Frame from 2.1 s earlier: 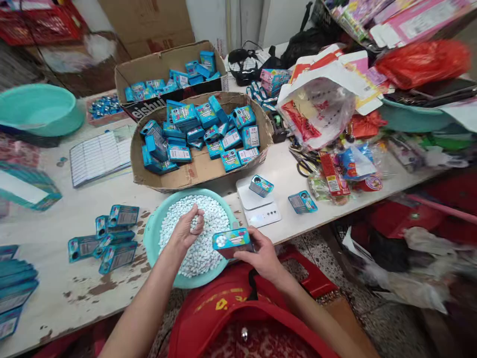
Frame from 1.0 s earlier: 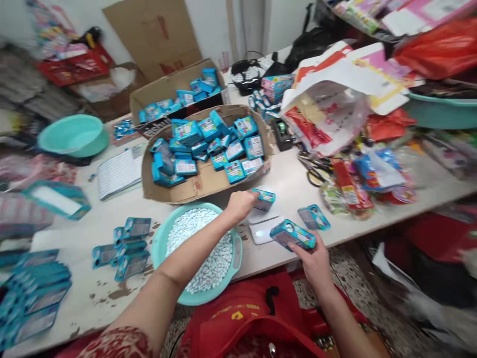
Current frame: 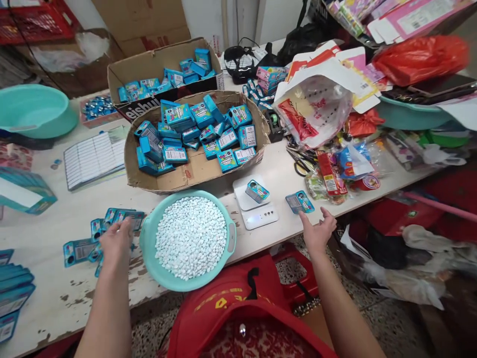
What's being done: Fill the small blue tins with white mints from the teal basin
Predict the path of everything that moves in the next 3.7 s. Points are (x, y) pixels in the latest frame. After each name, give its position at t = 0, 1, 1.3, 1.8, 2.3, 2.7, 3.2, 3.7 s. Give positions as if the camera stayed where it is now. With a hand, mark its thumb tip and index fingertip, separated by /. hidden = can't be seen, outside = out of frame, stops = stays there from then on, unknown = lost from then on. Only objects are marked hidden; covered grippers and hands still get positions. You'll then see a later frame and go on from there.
small blue tin: (258, 192) (258, 192) (258, 192) (258, 192) (258, 192) (253, 187) (227, 204) (215, 213)
small blue tin: (300, 202) (75, 265) (109, 263) (117, 257) stops
left hand: (136, 214)/(137, 223) (81, 277)/(80, 276) (109, 270)/(105, 276) (145, 235)/(143, 239) (247, 183)/(241, 189) (249, 176)/(245, 183) (196, 191)/(211, 198) (186, 202)/(196, 210)
right hand: (301, 212)/(320, 207) (258, 195)/(267, 184) (278, 199)/(284, 193) (283, 208)/(286, 204) (291, 213)/(292, 211) (271, 206)/(279, 196) (227, 208)/(222, 198) (212, 219)/(204, 209)

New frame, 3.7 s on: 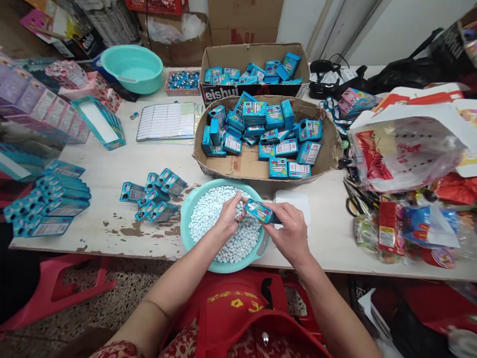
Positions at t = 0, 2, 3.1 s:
bunch of small blue tins: (153, 197) (142, 203) (85, 196)
left hand: (244, 190)/(246, 201) (167, 214)/(131, 226) (109, 214)/(77, 219)
right hand: (264, 217)/(261, 204) (166, 204)/(152, 181) (117, 199)/(109, 175)

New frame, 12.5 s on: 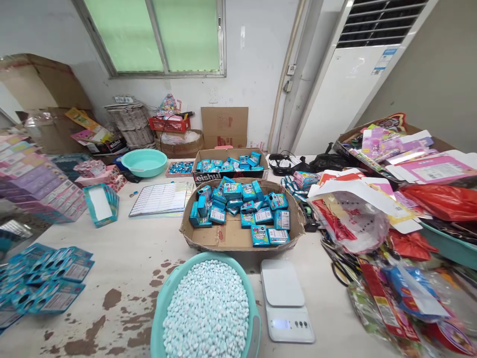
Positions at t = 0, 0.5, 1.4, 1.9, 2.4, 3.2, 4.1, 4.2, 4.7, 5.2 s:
small blue tin: (278, 201) (278, 201) (275, 201) (292, 224) (243, 316) (226, 313) (225, 314) (227, 307) (226, 313) (231, 313)

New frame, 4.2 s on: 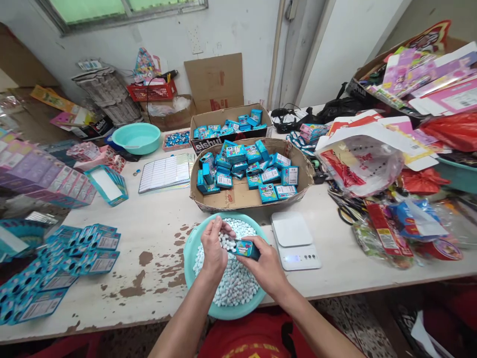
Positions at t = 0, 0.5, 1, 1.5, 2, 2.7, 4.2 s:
small blue tin: (245, 250) (245, 254) (250, 253) (262, 247) (241, 253) (236, 251) (241, 253)
left hand: (222, 217)/(226, 229) (222, 222)/(230, 227) (215, 217)/(220, 221) (239, 245)/(237, 247) (212, 227)/(215, 234) (214, 214)/(217, 225) (226, 215)/(222, 224)
right hand: (239, 257)/(239, 242) (241, 259)/(241, 244) (247, 258)/(250, 242) (259, 251)/(264, 240) (240, 258)/(240, 246) (234, 256)/(233, 243) (237, 256)/(237, 244)

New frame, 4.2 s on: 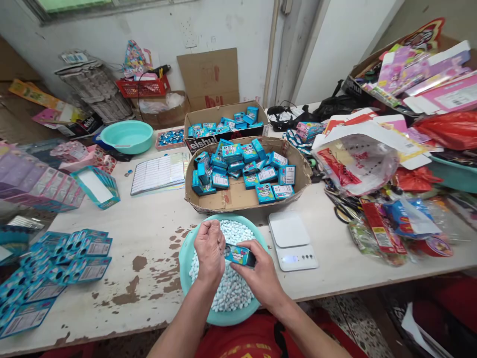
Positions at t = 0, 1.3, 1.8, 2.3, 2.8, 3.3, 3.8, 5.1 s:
small blue tin: (238, 256) (295, 223) stops
small blue tin: (265, 193) (263, 188) (261, 247) (261, 280) (255, 259) (238, 257) (235, 255) (240, 252)
left hand: (222, 219)/(218, 228) (260, 188)/(258, 186) (246, 244)/(246, 233) (238, 240)/(233, 236) (226, 233)/(225, 239) (217, 226)/(215, 229) (214, 221)/(218, 232) (228, 223)/(230, 225)
right hand: (234, 260)/(235, 247) (324, 232)/(326, 225) (253, 258)/(261, 241) (259, 277)/(262, 263) (249, 262)/(254, 251) (234, 262)/(234, 250) (232, 259)/(231, 248) (235, 258)/(235, 245)

